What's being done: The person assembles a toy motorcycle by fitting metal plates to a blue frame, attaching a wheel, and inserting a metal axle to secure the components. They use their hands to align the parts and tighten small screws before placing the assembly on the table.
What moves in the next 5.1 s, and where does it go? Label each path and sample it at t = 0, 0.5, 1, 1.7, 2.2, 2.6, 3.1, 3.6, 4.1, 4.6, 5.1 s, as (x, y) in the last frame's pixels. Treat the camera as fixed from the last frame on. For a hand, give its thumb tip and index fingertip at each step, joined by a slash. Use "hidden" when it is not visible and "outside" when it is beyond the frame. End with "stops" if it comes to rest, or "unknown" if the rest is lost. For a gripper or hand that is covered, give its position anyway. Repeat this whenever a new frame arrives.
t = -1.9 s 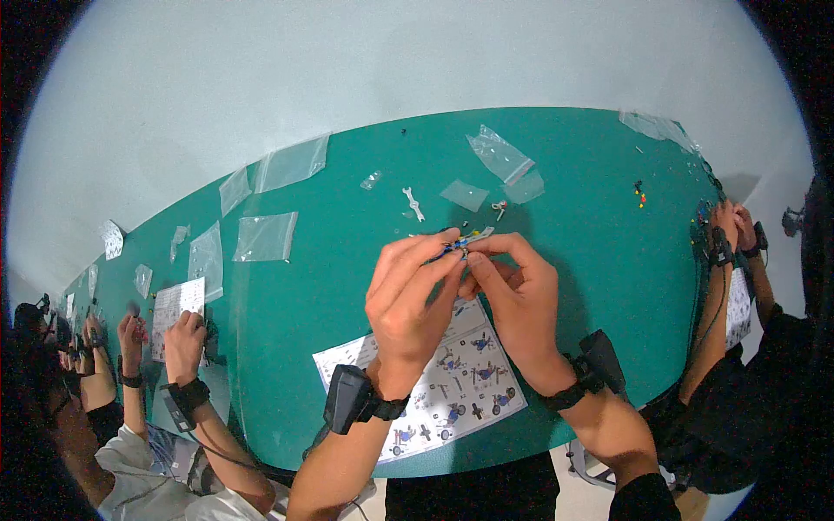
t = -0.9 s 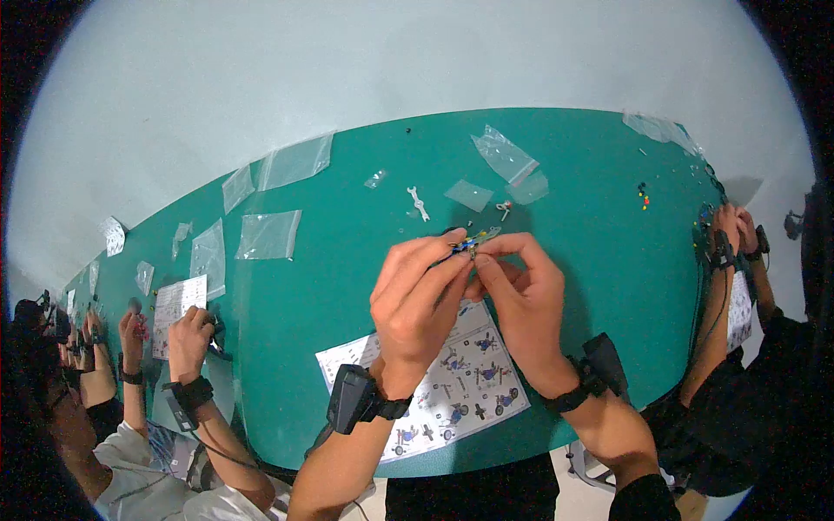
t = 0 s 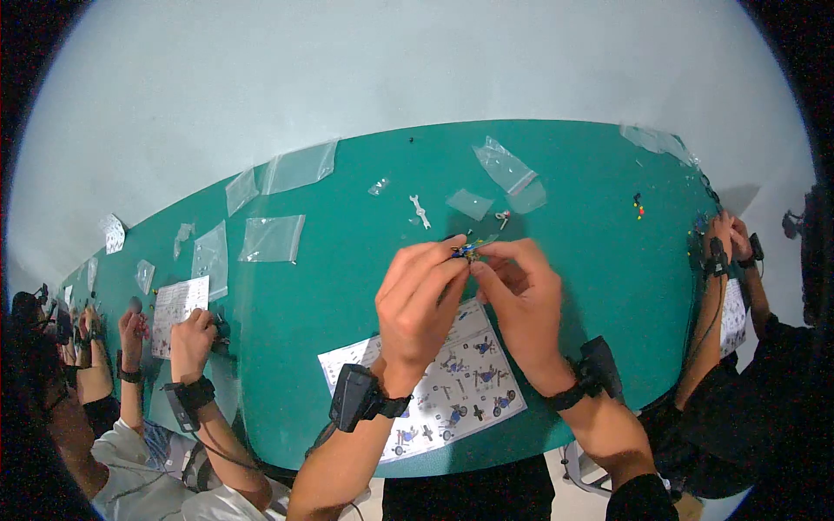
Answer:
blue toy motorcycle frame: (467, 249) (466, 248) (464, 248) (429, 244) (430, 243) (439, 242) (439, 244) (442, 249) (441, 248) (429, 249) (433, 252)
small metal hex key: hidden hidden hidden (468, 273) (476, 242) (460, 258) (462, 260) (465, 259) (466, 264) (479, 271) (490, 277)
left hand: (461, 273)/(462, 260) (460, 273)/(460, 259) (459, 274)/(461, 259) (433, 251)/(435, 242) (432, 250)/(433, 237) (445, 256)/(444, 242) (447, 257)/(446, 242) (447, 263)/(448, 251) (447, 265)/(451, 253) (438, 255)/(435, 243) (439, 255)/(436, 243)
right hand: (476, 267)/(481, 256) (473, 272)/(480, 253) (468, 272)/(477, 256) (489, 271)/(489, 263) (483, 256)/(482, 251) (466, 275)/(469, 266) (469, 277)/(469, 266) (476, 287)/(475, 258) (480, 265)/(457, 267) (475, 276)/(472, 265) (504, 274)/(501, 260)

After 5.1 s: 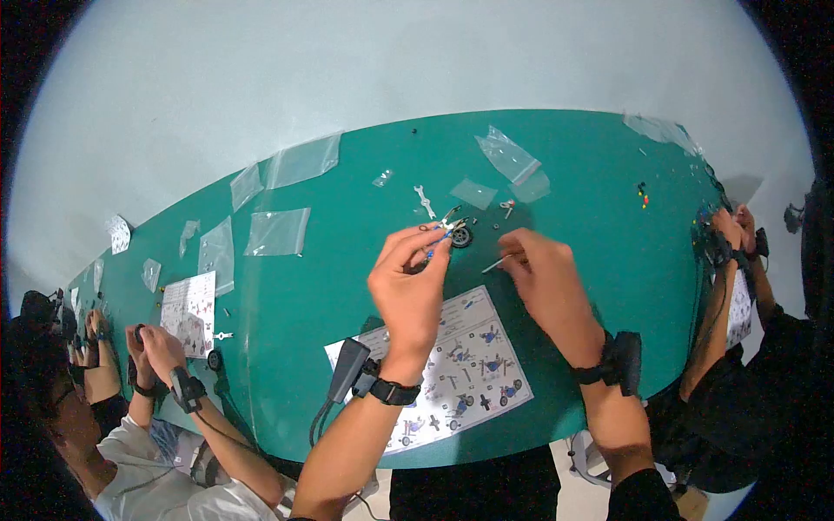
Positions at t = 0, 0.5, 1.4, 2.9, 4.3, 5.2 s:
blue toy motorcycle frame: (438, 240) (444, 239) (454, 240) (458, 246) (435, 250) (446, 248)
small metal hex key: (495, 264) (486, 236) (471, 247) (478, 254) (497, 289) hidden
left hand: (444, 243)/(441, 230) (447, 243)/(446, 232) (454, 245)/(453, 236) (465, 263)/(465, 248) (424, 237)/(423, 228) (431, 234)/(436, 224)
right hand: (509, 261)/(506, 247) (491, 249)/(502, 254) (478, 261)/(489, 265) (481, 261)/(487, 271) (509, 273)/(502, 245) (521, 289)/(528, 276)

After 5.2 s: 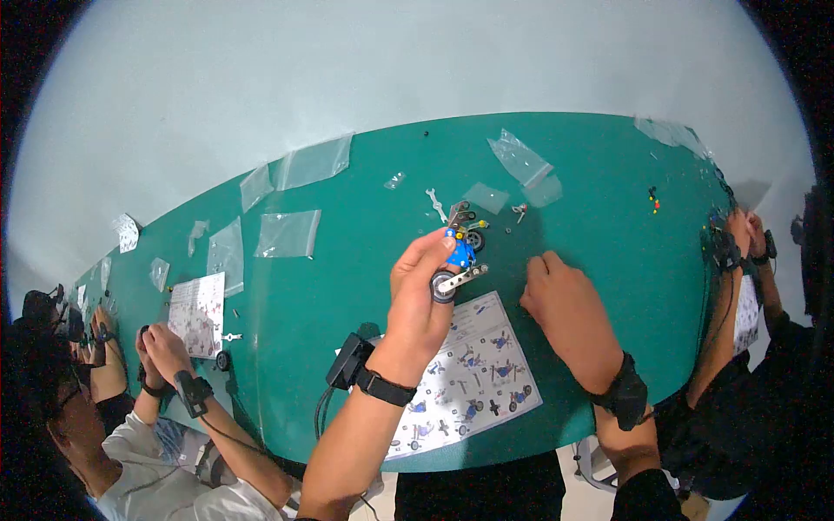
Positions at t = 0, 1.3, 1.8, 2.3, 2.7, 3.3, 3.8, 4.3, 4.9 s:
blue toy motorcycle frame: (459, 253) (474, 253) (475, 251) (471, 249) (462, 251) (466, 250) (470, 253) (475, 260) (472, 288)
left hand: (444, 238)/(449, 229) (469, 252)/(466, 241) (474, 254)/(472, 243) (474, 256)/(472, 243) (472, 263)/(470, 247) (472, 267)/(474, 254) (476, 272)/(478, 255) (468, 253)/(460, 233) (477, 278)/(479, 265)
right hand: (532, 294)/(540, 281) (500, 273)/(503, 269) (505, 272)/(512, 271) (508, 280)/(512, 273) (508, 298)/(506, 279) (499, 282)/(502, 287) (515, 272)/(505, 289) (523, 261)/(529, 237) (501, 286)/(496, 267)

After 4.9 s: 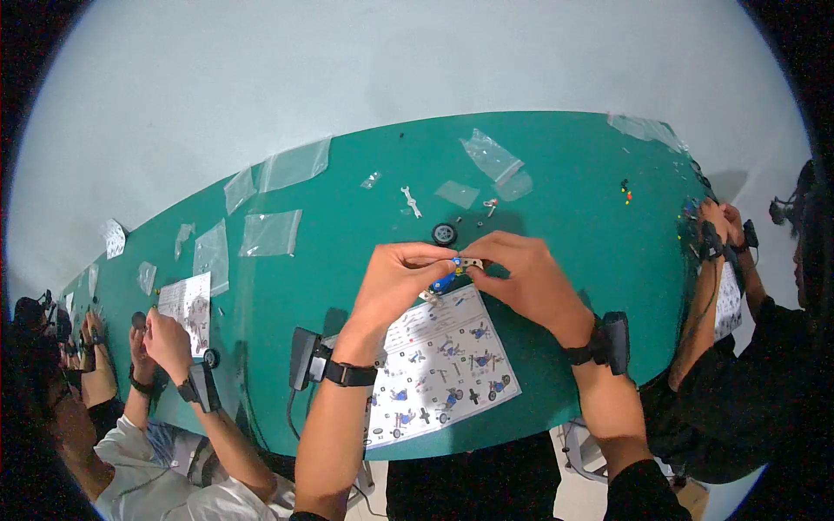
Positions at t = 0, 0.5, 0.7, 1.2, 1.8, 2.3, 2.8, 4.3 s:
blue toy motorcycle frame: (446, 277) (446, 275) (444, 265) (445, 267) (446, 267) (447, 262) (458, 239) (396, 231)
left hand: (450, 267)/(452, 256) (449, 267)/(451, 256) (445, 259)/(446, 245) (447, 260)/(447, 246) (446, 260)/(446, 249) (445, 262)/(447, 238) (445, 243)/(436, 220) (372, 215)/(397, 222)
right hand: (473, 274)/(467, 256) (474, 269)/(469, 253) (478, 258)/(473, 241) (479, 253)/(475, 236) (479, 261)/(468, 240) (482, 241)/(476, 221) (462, 253)/(465, 232) (409, 189)/(406, 191)

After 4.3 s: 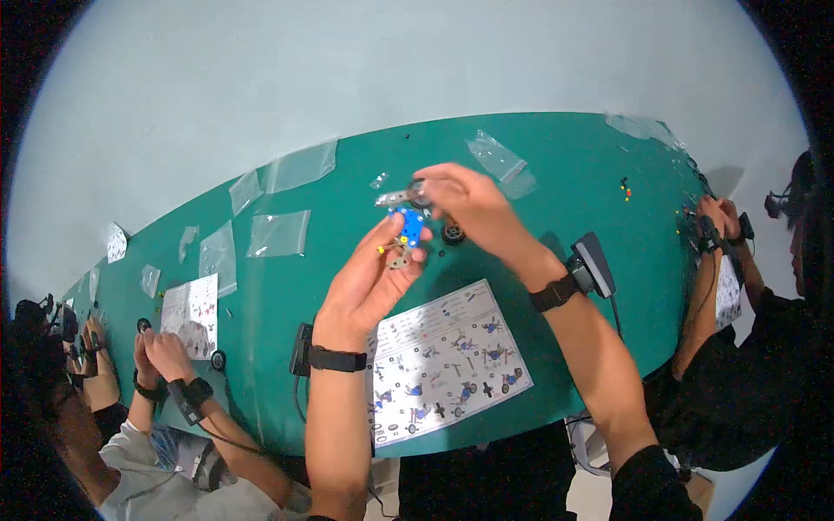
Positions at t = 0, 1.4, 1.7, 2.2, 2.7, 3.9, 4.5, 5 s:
blue toy motorcycle frame: (410, 228) (387, 223) (371, 216) (407, 222) (406, 225) (407, 228) (424, 225) (421, 240)
black toy wheel with gray hub: (453, 233) (456, 277) (497, 193) (461, 212) (450, 223) (472, 230) (485, 219) (480, 224)
left hand: (387, 212)/(411, 219) (401, 211)/(392, 207) (374, 210)/(367, 197) (431, 230)/(404, 198) (431, 228)/(403, 201) (436, 234)/(402, 207) (441, 237)/(409, 204) (447, 241)/(434, 231)
right hand: (424, 187)/(420, 189) (454, 290)/(459, 271) (499, 198)/(497, 191) (462, 215)/(462, 209) (456, 224)/(452, 222) (447, 235)/(443, 227) (459, 220)/(460, 210) (457, 229)/(455, 224)

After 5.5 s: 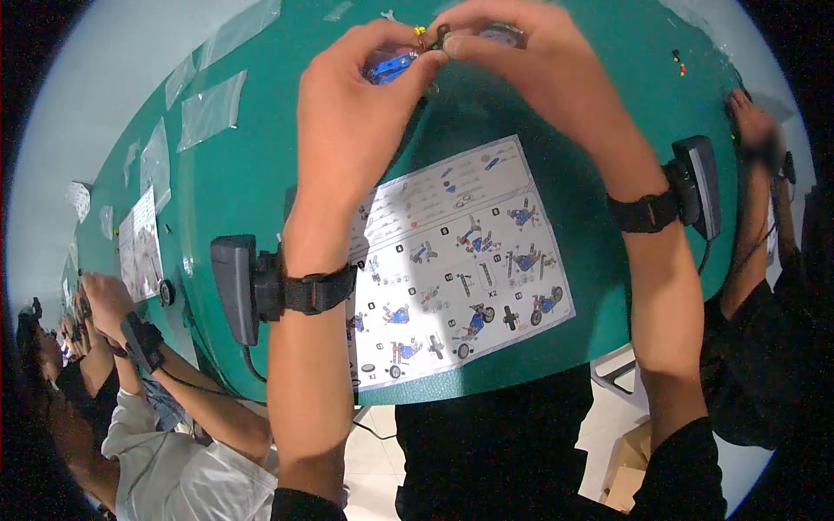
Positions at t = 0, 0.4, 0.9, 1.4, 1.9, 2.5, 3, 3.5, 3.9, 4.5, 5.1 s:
blue toy motorcycle frame: (394, 65) (392, 65) (399, 62) (430, 59) (436, 58) (438, 57) (450, 47) (451, 63) (426, 46) (476, 39) (467, 43)
black toy wheel with gray hub: (500, 36) (501, 40) (505, 43) hidden hidden hidden (530, 53) (529, 47) (524, 53) (534, 45) (531, 42)
left hand: (439, 60)/(417, 53) (436, 60)/(417, 51) (425, 60)/(411, 46) (392, 62)/(384, 25) (392, 81)/(389, 69) (389, 81)/(384, 65) (380, 68)/(380, 48) (391, 76)/(387, 59) (376, 64)/(366, 58) (427, 61)/(421, 48) (418, 63)/(410, 49)
right hand: (451, 39)/(448, 38) (452, 42)/(449, 37) (464, 46)/(459, 41) (487, 53)/(484, 55) (497, 55)/(490, 55) (499, 56)/(497, 55) (500, 59)/(500, 48) (495, 53)/(491, 33) (489, 57)/(488, 46) (502, 44)/(500, 26) (502, 46)/(500, 23)

